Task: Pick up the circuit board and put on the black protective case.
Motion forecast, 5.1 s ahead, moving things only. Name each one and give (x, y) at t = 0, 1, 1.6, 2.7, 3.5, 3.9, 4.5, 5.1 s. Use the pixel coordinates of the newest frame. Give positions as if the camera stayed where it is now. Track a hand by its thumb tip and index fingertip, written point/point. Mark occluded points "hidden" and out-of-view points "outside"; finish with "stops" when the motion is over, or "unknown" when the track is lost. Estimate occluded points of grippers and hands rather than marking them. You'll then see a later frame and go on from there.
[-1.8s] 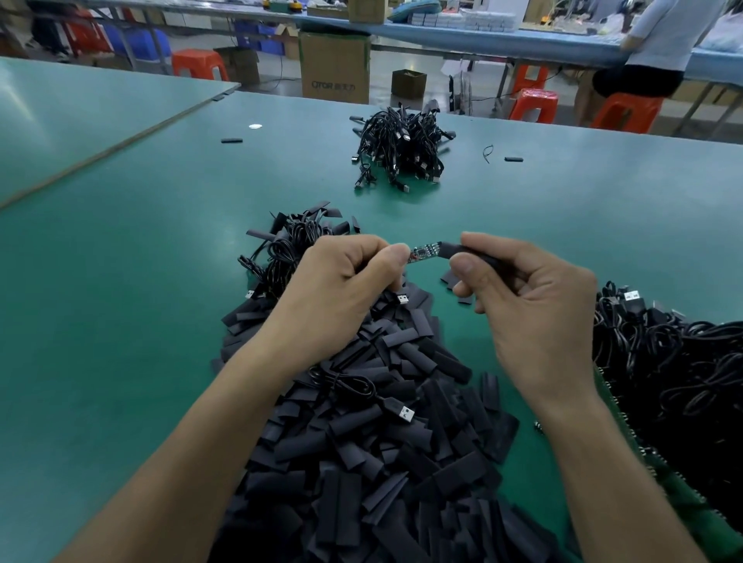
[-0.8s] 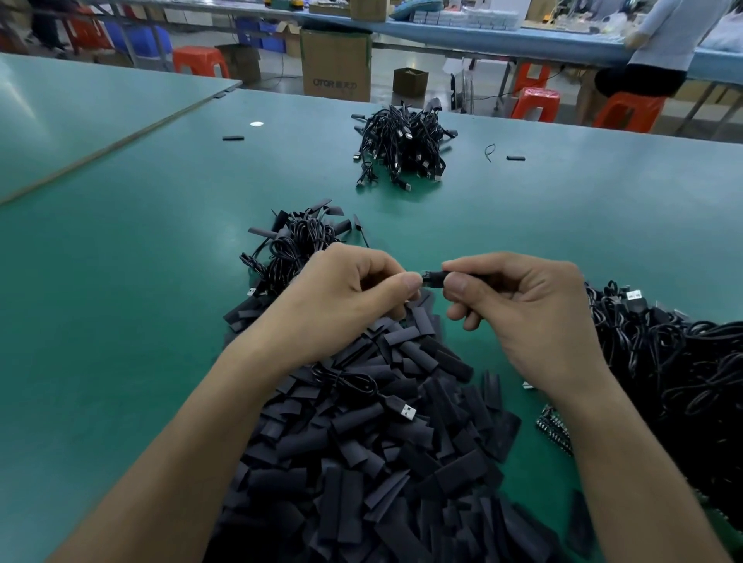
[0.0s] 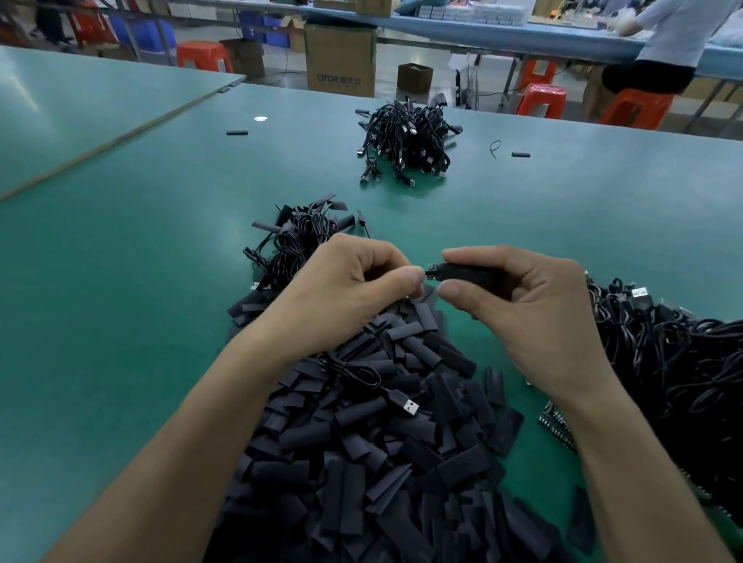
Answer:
small circuit board with black USB cable: (432, 273) (437, 268) (432, 277) (436, 262) (461, 216) (360, 210) (367, 220) (407, 246)
black protective sleeve: (468, 275) (485, 271) (467, 279) (450, 252) (474, 224) (372, 217) (376, 234) (399, 227)
circuit board panel with attached black cables: (641, 438) (641, 438) (641, 438) (641, 438) (641, 438) (641, 438) (637, 465) (635, 489)
left hand: (418, 267)/(416, 298) (419, 261)/(413, 293) (420, 276)/(410, 301) (420, 266)/(429, 287) (349, 225)/(355, 243) (310, 214)/(291, 204) (361, 225)/(350, 232) (501, 355)/(531, 316)
right hand: (444, 285)/(446, 253) (461, 268)/(460, 253) (439, 274)/(439, 261) (461, 246)/(471, 221) (484, 260)/(486, 237) (497, 359)/(489, 324) (546, 332)/(507, 295) (471, 321)/(471, 238)

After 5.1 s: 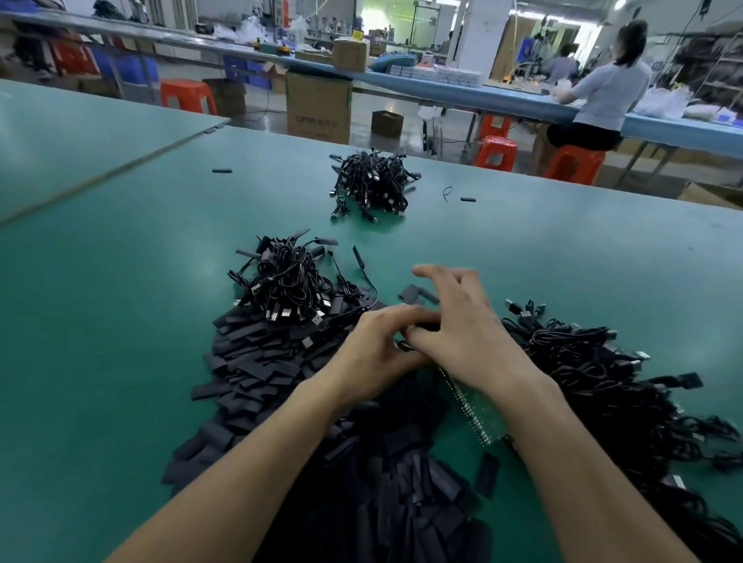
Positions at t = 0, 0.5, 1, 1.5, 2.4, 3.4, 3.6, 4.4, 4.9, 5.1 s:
circuit board panel with attached black cables: (467, 395) (429, 251) (409, 298) (429, 311) (512, 252) (420, 359) stops
small circuit board with black USB cable: hidden hidden hidden (400, 305) (283, 188) (370, 296) (379, 290) (380, 293) (386, 300) (387, 302)
black protective sleeve: hidden hidden hidden hidden hidden hidden (399, 377) (390, 319) (420, 311) (420, 309)
left hand: (430, 350)/(449, 320) (409, 248)/(405, 242) (412, 310)/(392, 310) (412, 312)/(398, 311) (286, 187)/(302, 217) (360, 300)/(370, 294) (367, 291)/(377, 286) (369, 299)/(372, 285) (375, 304)/(374, 298) (377, 307)/(375, 300)
right hand: (407, 324)/(408, 264) (445, 256)/(429, 239) (407, 306)/(402, 294) (406, 310)/(409, 312) (500, 240)/(501, 238) (421, 386)/(407, 375) (383, 394)/(388, 364) (393, 326)/(395, 327) (406, 316)/(410, 295) (405, 313)/(411, 292)

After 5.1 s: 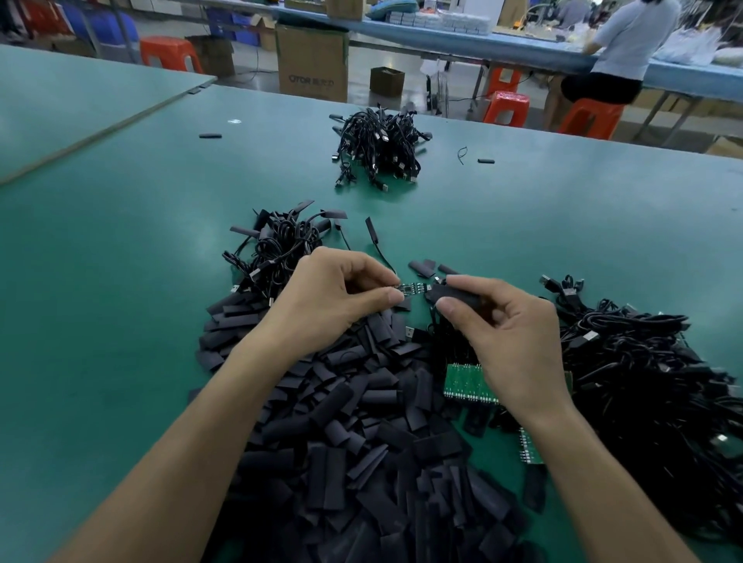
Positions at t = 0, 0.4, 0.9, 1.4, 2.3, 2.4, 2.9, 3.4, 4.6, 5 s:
circuit board panel with attached black cables: (493, 383) (493, 383) (493, 383) (493, 383) (493, 383) (493, 383) (493, 383) (493, 383) (435, 283) (441, 294)
small circuit board with black USB cable: (413, 289) (416, 286) (414, 291) (400, 286) (396, 282) (397, 288) (411, 285) (414, 289) hidden hidden
black protective sleeve: (455, 297) (458, 293) (451, 296) (436, 294) (433, 288) (428, 290) (429, 270) (434, 280) (307, 207) (307, 207)
left hand: (402, 295)/(399, 286) (403, 291)/(402, 288) (400, 292)/(402, 292) (402, 294)/(391, 282) (396, 289)/(387, 292) (400, 294)/(391, 297) (401, 290)/(404, 300) (408, 293)/(408, 300) (391, 246)/(375, 251) (418, 295)/(404, 293)
right hand: (436, 302)/(443, 277) (444, 289)/(447, 278) (433, 294)/(436, 273) (404, 296)/(403, 279) (412, 288)/(416, 269) (409, 292)/(410, 272) (431, 274)/(446, 248) (432, 272)/(450, 270) (446, 268)/(420, 254) (416, 285)/(420, 284)

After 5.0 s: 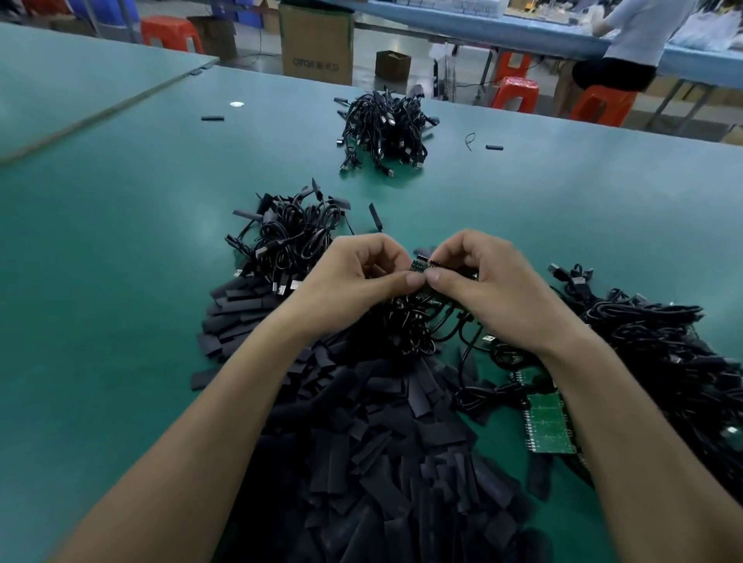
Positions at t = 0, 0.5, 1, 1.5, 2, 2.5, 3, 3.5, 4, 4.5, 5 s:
circuit board panel with attached black cables: (450, 276) (452, 287) (517, 226) (498, 290) (540, 290) stops
small circuit board with black USB cable: (418, 266) (417, 282) (332, 167) (308, 157) (370, 199) (396, 246) (399, 253) (401, 258) (403, 263) (402, 274) (404, 272)
black protective sleeve: hidden hidden hidden hidden (417, 363) (427, 266) (431, 268) (439, 265) (435, 266) (434, 281) (432, 277)
left hand: (424, 280)/(409, 278) (419, 287)/(414, 295) (345, 173)/(352, 181) (311, 161)/(315, 166) (365, 196)/(384, 211) (386, 256)/(395, 225) (392, 255)/(387, 255) (391, 258)/(387, 262) (394, 264)/(391, 268) (402, 275)/(387, 265) (402, 268)/(390, 288)
right hand: (422, 270)/(426, 269) (420, 290)/(422, 294) (501, 216)/(504, 221) (470, 313)/(482, 308) (419, 377)/(423, 345) (416, 263)/(397, 240) (408, 275)/(419, 250) (421, 262)/(427, 252) (416, 271)/(425, 248) (406, 287)/(409, 268) (408, 282)/(417, 264)

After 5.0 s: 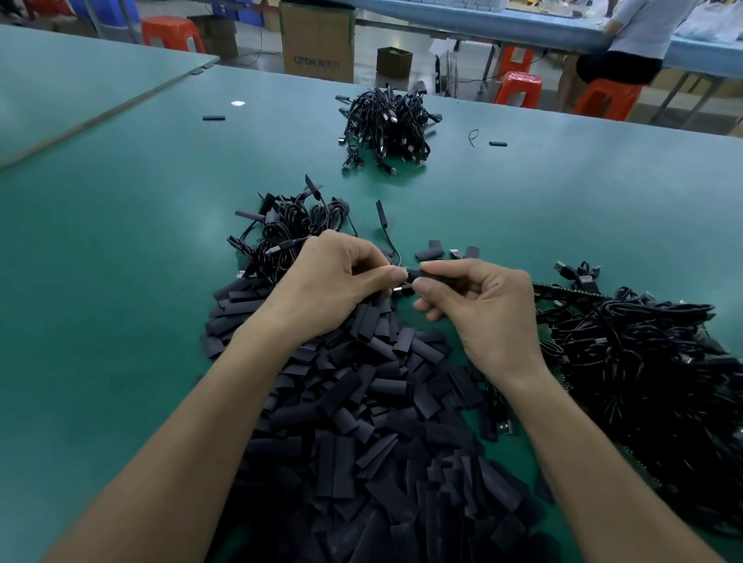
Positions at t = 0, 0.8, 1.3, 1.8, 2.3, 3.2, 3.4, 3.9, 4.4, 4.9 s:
circuit board panel with attached black cables: (546, 291) (546, 291) (546, 291) (516, 281) (455, 312) (447, 291) (448, 292) (454, 289) (525, 232) hidden
small circuit board with black USB cable: (407, 273) (410, 270) (419, 256) (296, 163) (335, 205) (340, 208) (340, 208) (340, 208) hidden hidden
black protective sleeve: (437, 279) (433, 263) (445, 243) (292, 145) (330, 186) (344, 187) (344, 187) (344, 187) (344, 187) hidden
small circuit board with black USB cable: hidden hidden hidden hidden hidden (412, 283) (411, 287) (417, 286) (314, 172) (353, 190)
left hand: (406, 269)/(393, 289) (405, 275)/(409, 285) (414, 316)/(412, 274) (321, 198)/(282, 191) (338, 216)/(331, 213) (422, 296)/(401, 291) (417, 300)/(402, 296) (431, 304)/(413, 298) (326, 170)/(340, 193) (339, 202)/(357, 170)
right hand: (412, 283)/(420, 265) (428, 274)/(458, 238) (457, 240)/(468, 232) (499, 312)/(470, 262) (444, 320)/(443, 303) (415, 302)/(420, 299) (415, 305)/(420, 305) (425, 306)/(428, 306) (505, 226)/(509, 227) (415, 311)/(394, 298)

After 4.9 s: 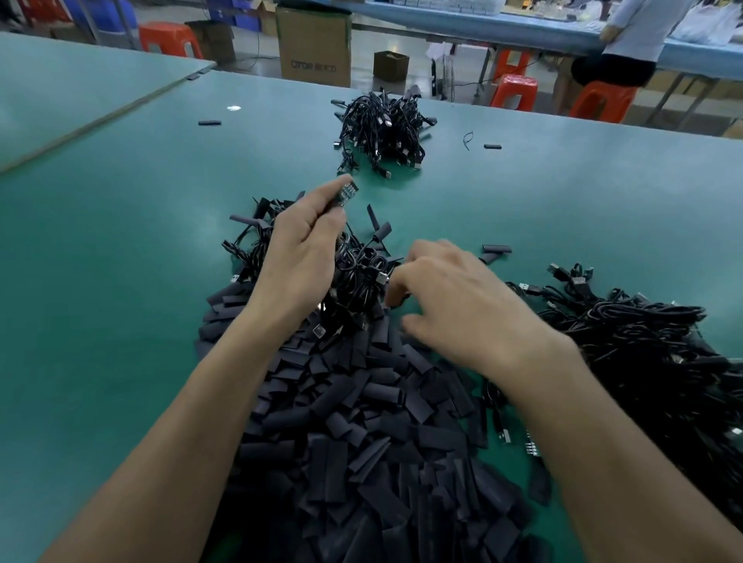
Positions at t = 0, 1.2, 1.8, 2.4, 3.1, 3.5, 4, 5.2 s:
small circuit board with black USB cable: (345, 194) (370, 230) (381, 238) (384, 239) (385, 248) (375, 261) (384, 257) (381, 249)
black protective sleeve: hidden (410, 242) (419, 248) (425, 247) (421, 251) (403, 266) (415, 262) (401, 237)
left hand: (331, 206)/(349, 175) (362, 239)/(359, 226) (372, 247)/(368, 236) (376, 249)/(370, 239) (375, 258)/(374, 247) (379, 272)/(373, 255) (377, 253)/(372, 265) (380, 255)/(384, 262)
right hand: (407, 313)/(387, 301) (388, 248)/(394, 224) (398, 251)/(406, 232) (401, 252)/(409, 233) (397, 260)/(408, 233) (382, 280)/(381, 252) (397, 270)/(399, 249) (403, 243)/(415, 210)

